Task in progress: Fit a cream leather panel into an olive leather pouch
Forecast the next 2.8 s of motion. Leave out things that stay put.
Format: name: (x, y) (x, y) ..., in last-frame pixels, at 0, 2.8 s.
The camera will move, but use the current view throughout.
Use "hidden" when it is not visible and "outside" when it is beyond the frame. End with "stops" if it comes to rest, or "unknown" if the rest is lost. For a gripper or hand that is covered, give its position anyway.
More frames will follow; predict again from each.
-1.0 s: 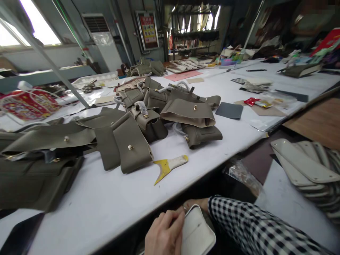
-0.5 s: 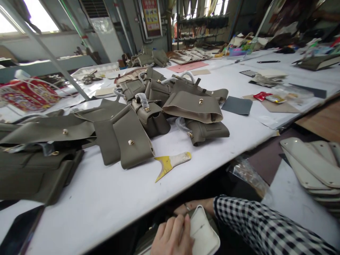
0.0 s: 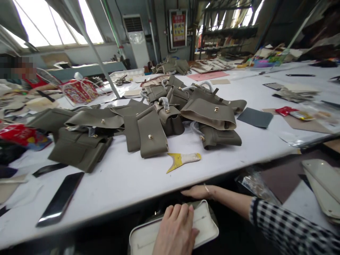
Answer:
olive leather pouch with cream panel: (173, 230) (167, 243)

